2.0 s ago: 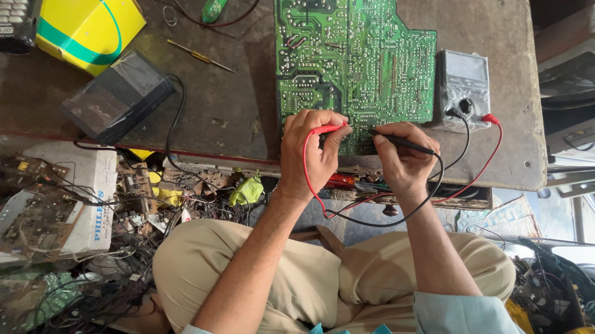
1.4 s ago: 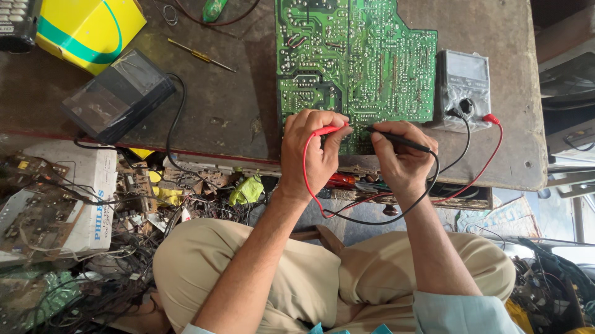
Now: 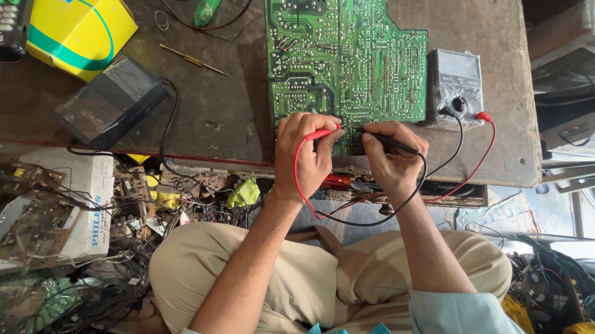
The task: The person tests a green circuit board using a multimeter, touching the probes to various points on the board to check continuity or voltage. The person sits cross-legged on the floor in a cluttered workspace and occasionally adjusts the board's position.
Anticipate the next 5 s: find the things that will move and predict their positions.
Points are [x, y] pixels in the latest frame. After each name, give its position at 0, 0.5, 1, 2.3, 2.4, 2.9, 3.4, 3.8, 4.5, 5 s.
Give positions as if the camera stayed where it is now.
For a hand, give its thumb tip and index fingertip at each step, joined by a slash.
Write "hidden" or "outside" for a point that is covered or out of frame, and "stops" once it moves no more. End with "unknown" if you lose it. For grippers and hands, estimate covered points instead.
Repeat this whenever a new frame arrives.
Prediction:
red multimeter probe: [323, 133] [323, 133] [320, 132] [309, 83] [310, 85] [310, 84] [310, 85] [314, 89] stops
black multimeter probe: [390, 141] [388, 140] [391, 140] [375, 135] [374, 135] [372, 134] [373, 137] [373, 133] stops
left hand: [342, 128]/[330, 127] [343, 128]/[331, 127] [340, 125]/[327, 124] [338, 80]/[321, 77] [337, 83]/[321, 81] [336, 83]/[321, 79] [336, 83]/[321, 80] [340, 88]/[325, 86] stops
right hand: [369, 134]/[369, 127] [368, 133]/[368, 126] [370, 133]/[372, 125] [363, 121]/[370, 124] [362, 121]/[370, 124] [358, 116]/[364, 119] [361, 123]/[367, 126] [360, 117]/[366, 120] [355, 121]/[360, 123] [354, 119]/[361, 121]

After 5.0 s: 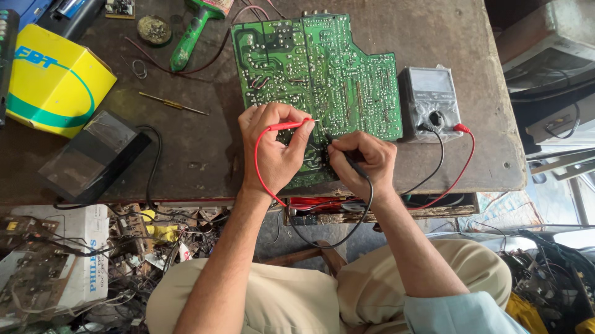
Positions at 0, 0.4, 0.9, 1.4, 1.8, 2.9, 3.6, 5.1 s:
red multimeter probe: [290, 125] [290, 125] [288, 126] [288, 126] [289, 127] [290, 127] [290, 127] [277, 104]
black multimeter probe: [349, 159] [347, 155] [346, 157] [359, 143] [355, 149] [354, 150] [349, 151] [356, 143]
left hand: [313, 121]/[300, 122] [312, 121]/[299, 122] [311, 121]/[299, 122] [311, 122]/[298, 122] [311, 124]/[299, 124] [311, 124]/[299, 124] [311, 125]/[299, 126] [303, 98]/[290, 100]
right hand: [333, 146]/[340, 148] [333, 142]/[338, 143] [330, 144]/[335, 145] [350, 136]/[349, 122] [340, 137]/[342, 133] [338, 137]/[340, 133] [334, 142]/[334, 138] [342, 137]/[345, 129]

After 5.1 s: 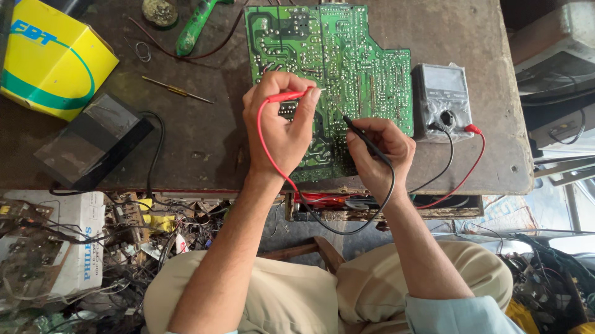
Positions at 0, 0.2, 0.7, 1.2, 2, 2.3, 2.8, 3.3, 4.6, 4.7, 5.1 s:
red multimeter probe: [289, 96] [301, 102] [304, 104] [302, 105] stops
black multimeter probe: [366, 140] [368, 142] [365, 136] [367, 135] [378, 134] [368, 144] [358, 141] [363, 144] [359, 141] [359, 141] [370, 137]
left hand: [317, 90]/[303, 92] [324, 94]/[310, 95] [326, 98]/[312, 99] [326, 98]/[312, 99] [321, 101]/[307, 99] [321, 102]/[308, 101] [325, 102]/[311, 102] [321, 102]/[315, 98] [321, 102]/[317, 100] [321, 102]/[317, 100] [321, 105]/[315, 105]

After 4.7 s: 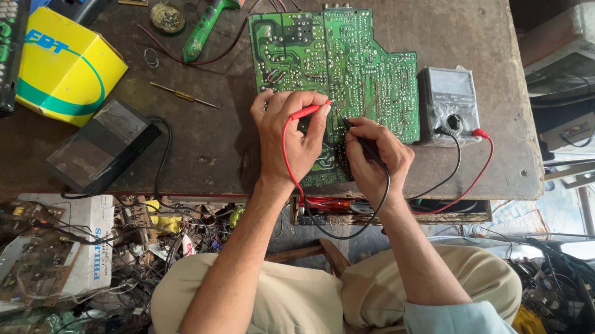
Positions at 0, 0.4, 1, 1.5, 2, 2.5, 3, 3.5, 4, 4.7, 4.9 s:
red multimeter probe: [310, 110] [306, 111] [306, 112] [306, 112] [305, 112] [305, 111] [283, 98] [277, 102] [278, 105] [280, 107] [283, 107]
black multimeter probe: [365, 144] [376, 139] [367, 136] [364, 137] [364, 137] [364, 136] [382, 135] [369, 138] [371, 127] [363, 136] [363, 133]
right hand: [352, 134]/[356, 130] [360, 129]/[365, 126] [354, 128]/[359, 120] [350, 128]/[355, 121] [351, 128]/[355, 121] [350, 128]/[354, 122] [365, 129]/[373, 122] [351, 123]/[364, 123] [347, 118]/[357, 114] [339, 125]/[349, 126] [340, 122]/[348, 124]

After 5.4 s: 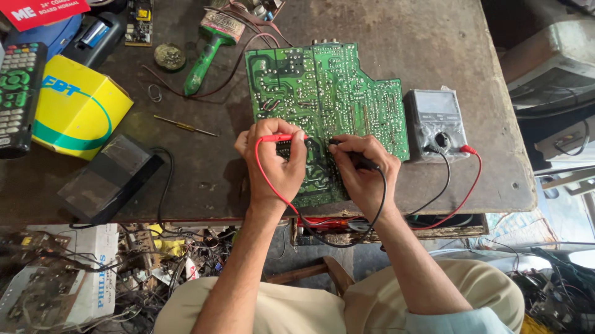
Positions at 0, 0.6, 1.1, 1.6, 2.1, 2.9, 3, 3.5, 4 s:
red multimeter probe: [281, 137] [278, 136] [285, 136] [286, 136] [285, 136] [271, 135] [263, 137] [258, 135] [247, 133]
black multimeter probe: [355, 155] [356, 159] [353, 163] [350, 160] [346, 164] [365, 153] [363, 152] [342, 155] [348, 152]
left hand: [303, 133]/[292, 132] [302, 131]/[290, 130] [307, 132]/[294, 131] [307, 132]/[295, 131] [306, 133]/[294, 132] [295, 127]/[284, 129] [282, 125]/[272, 128] [272, 124]/[264, 126] [263, 123]/[254, 125]

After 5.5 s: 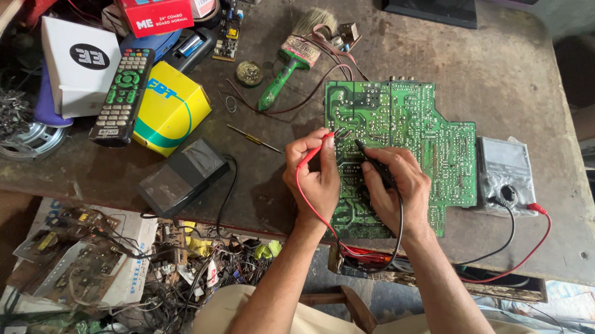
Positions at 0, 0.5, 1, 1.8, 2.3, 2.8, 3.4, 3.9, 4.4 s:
black multimeter probe: [376, 163] [373, 169] [381, 164] [382, 159] [382, 151] [389, 160] [384, 163] [381, 164] [380, 168]
right hand: [368, 163]/[370, 149] [364, 161]/[364, 145] [375, 162]/[376, 150] [371, 157]/[371, 146] [369, 152]/[368, 142] [381, 157]/[383, 151] [373, 159]/[379, 151] [369, 160]/[374, 151] [368, 163]/[371, 154]

